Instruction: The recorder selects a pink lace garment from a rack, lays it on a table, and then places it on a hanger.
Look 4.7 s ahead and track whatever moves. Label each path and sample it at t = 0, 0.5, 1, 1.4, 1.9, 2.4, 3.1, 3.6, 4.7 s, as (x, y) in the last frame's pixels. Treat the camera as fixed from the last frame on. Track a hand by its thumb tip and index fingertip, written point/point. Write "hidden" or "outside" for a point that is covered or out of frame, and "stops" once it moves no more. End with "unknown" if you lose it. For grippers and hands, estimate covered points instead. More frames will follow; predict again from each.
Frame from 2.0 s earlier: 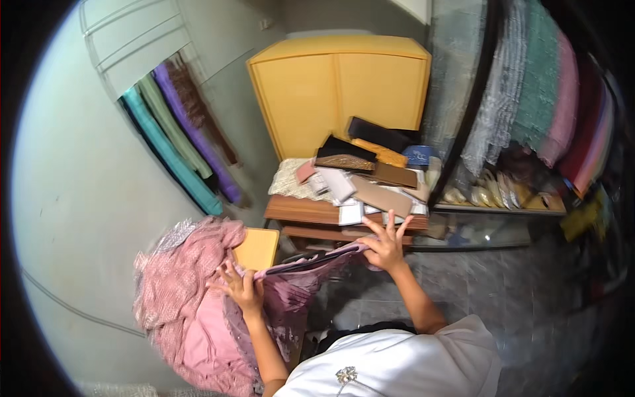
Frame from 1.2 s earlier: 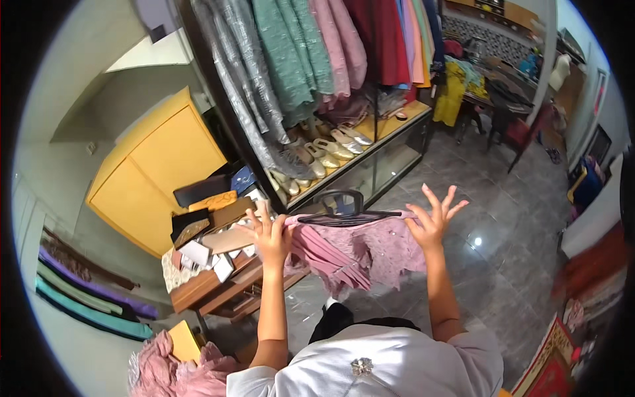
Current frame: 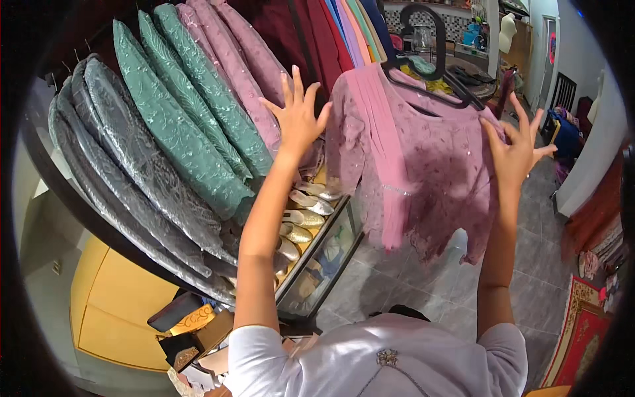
mauve embroidered blouse with sash: (422, 164) (359, 50) (294, 31) (272, 35) (255, 33) (251, 40) (262, 58) (256, 74) (261, 72)
black plastic hanger: (429, 79) outside outside outside outside hidden hidden hidden hidden
left hand: (328, 103)/(316, 84) (255, 20)/(243, 3) (220, 3)/outside (208, 14)/(193, 11) (209, 14)/(199, 15) (208, 15)/(197, 15) (207, 18)/(197, 16) (203, 20)/(195, 17) (222, 43)/(214, 46)
right hand: (485, 119)/(496, 124) outside outside outside outside outside outside (207, 8)/outside (252, 63)/(259, 50)

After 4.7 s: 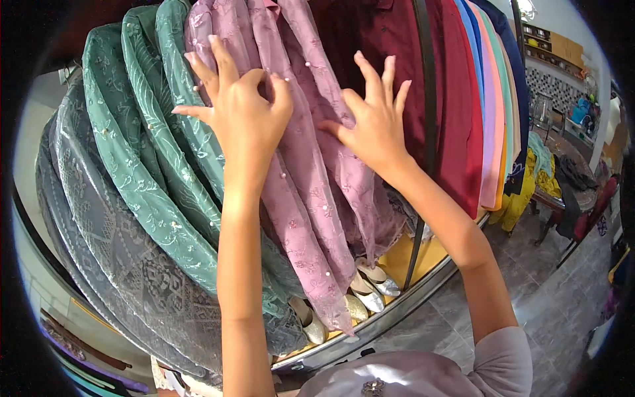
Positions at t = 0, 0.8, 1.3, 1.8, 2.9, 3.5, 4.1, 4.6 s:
mauve embroidered blouse with sash: (342, 144) (335, 136) (351, 144) (347, 148) (332, 132) (356, 191) hidden hidden
left hand: (272, 79)/(260, 81) (283, 153)/(271, 157) (318, 193)/(311, 190) (328, 186)/(312, 181) (351, 278)/(343, 273) (293, 372)/(288, 374) outside unknown
right hand: (329, 123)/(346, 102) (354, 175)/(364, 160) (367, 230)/(376, 229) (366, 178)/(376, 150) (356, 287)/(360, 277) (316, 356)/(313, 356) outside outside

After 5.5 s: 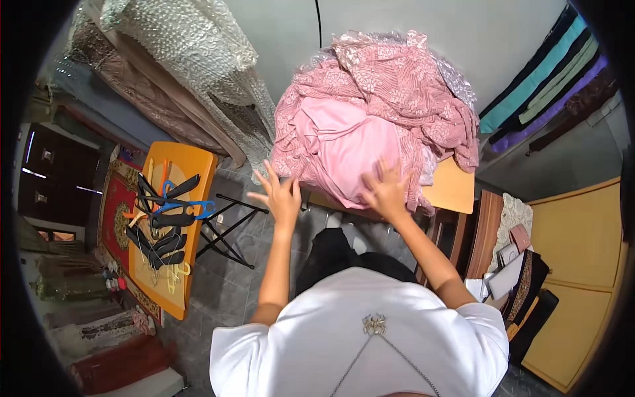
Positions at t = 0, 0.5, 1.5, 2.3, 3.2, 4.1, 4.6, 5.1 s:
pink lace top with satin lining: (347, 154) (350, 155) (349, 157) (347, 155) (355, 160) (364, 151) (363, 118) (387, 136)
left hand: (296, 182)/(295, 177) (306, 146)/(300, 144) (299, 140)/(296, 142) (286, 110)/(281, 108) (309, 155)/(310, 145) (323, 168)/(317, 152) (272, 68)/(280, 50) (337, 90)/(342, 82)
right hand: (364, 192)/(367, 175) (371, 194)/(362, 183) (376, 161)/(381, 149) (409, 176)/(419, 179) (387, 147)/(389, 134) (398, 79)/(388, 68) (488, 68)/(485, 53) (461, 105)/(464, 94)

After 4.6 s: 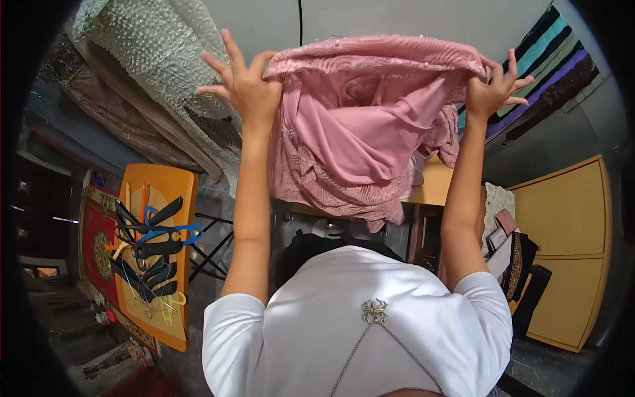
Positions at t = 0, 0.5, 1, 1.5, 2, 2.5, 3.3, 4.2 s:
pink lace top with satin lining: (357, 124) (375, 138) (361, 150) (365, 173) (361, 187) (356, 183) (376, 149) (356, 148)
left hand: (265, 76)/(275, 56) (327, 96)/(332, 88) (349, 149)/(346, 125) (337, 187)/(345, 178) (336, 192)/(338, 168) (325, 165)/(334, 159) (324, 144)/(308, 124) (305, 172)/(313, 167)
right hand: (478, 72)/(476, 59) (446, 104)/(447, 94) (397, 147)/(397, 140) (394, 176)/(400, 157) (381, 200)/(380, 193) (373, 172)/(379, 165) (462, 171)/(474, 167) (369, 198)/(368, 192)

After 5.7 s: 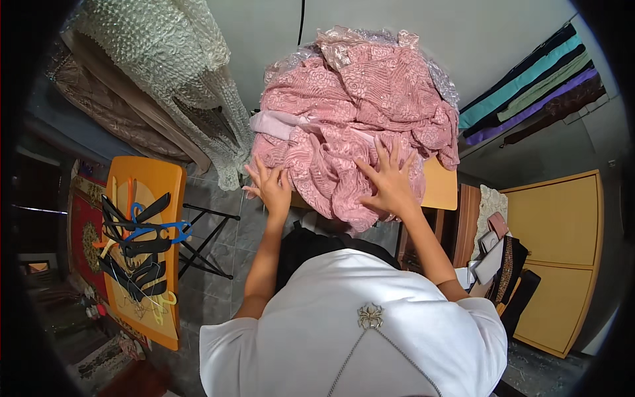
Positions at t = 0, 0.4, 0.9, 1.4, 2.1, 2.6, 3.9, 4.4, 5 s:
pink lace top with satin lining: (342, 174) (353, 173) (352, 171) (340, 175) (352, 180) (348, 199) (328, 272) (359, 215) (388, 221)
left hand: (284, 172)/(283, 168) (306, 178)/(291, 156) (283, 181)/(283, 174) (270, 184)/(273, 176) (263, 212)/(265, 205) (256, 244)/(258, 246) (285, 282)/(291, 282) (331, 210)/(340, 207) (327, 197)/(337, 193)
right hand: (364, 196)/(356, 161) (414, 163)/(408, 147) (425, 170)/(423, 159) (383, 208)/(398, 174) (366, 224)/(364, 207) (385, 233)/(390, 229) (380, 251)/(382, 239) (397, 150)/(401, 147) (466, 185)/(470, 182)

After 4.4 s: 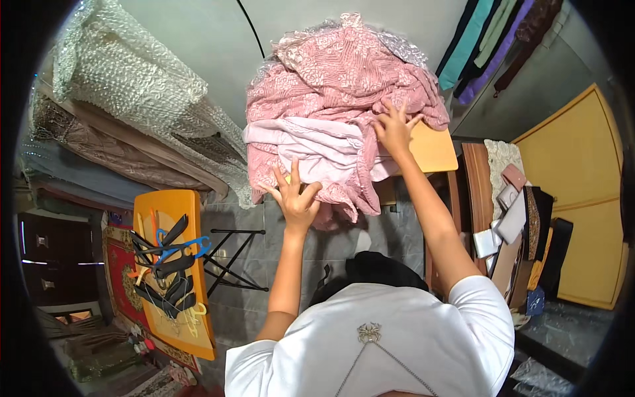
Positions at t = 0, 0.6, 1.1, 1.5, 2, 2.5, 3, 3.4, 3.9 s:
pink lace top with satin lining: (347, 194) (373, 191) (331, 244) (305, 290) (338, 322) (350, 293) (357, 161) (353, 107) (359, 100)
left hand: (314, 193)/(320, 188) (307, 182)/(314, 176) (306, 251)/(312, 248) (243, 286)/(247, 286) (256, 303)/(262, 302) (275, 272)/(281, 269) (267, 83)/(255, 73) (306, 55)/(298, 44) (366, 44)/(360, 41)
right hand: (373, 124)/(376, 120) (449, 136)/(453, 132) (346, 265)/(353, 242) (383, 262)/(378, 253) (439, 286)/(436, 281) (458, 263)/(456, 256) (474, 74)/(482, 64) (384, 60)/(387, 47) (373, 86)/(374, 80)

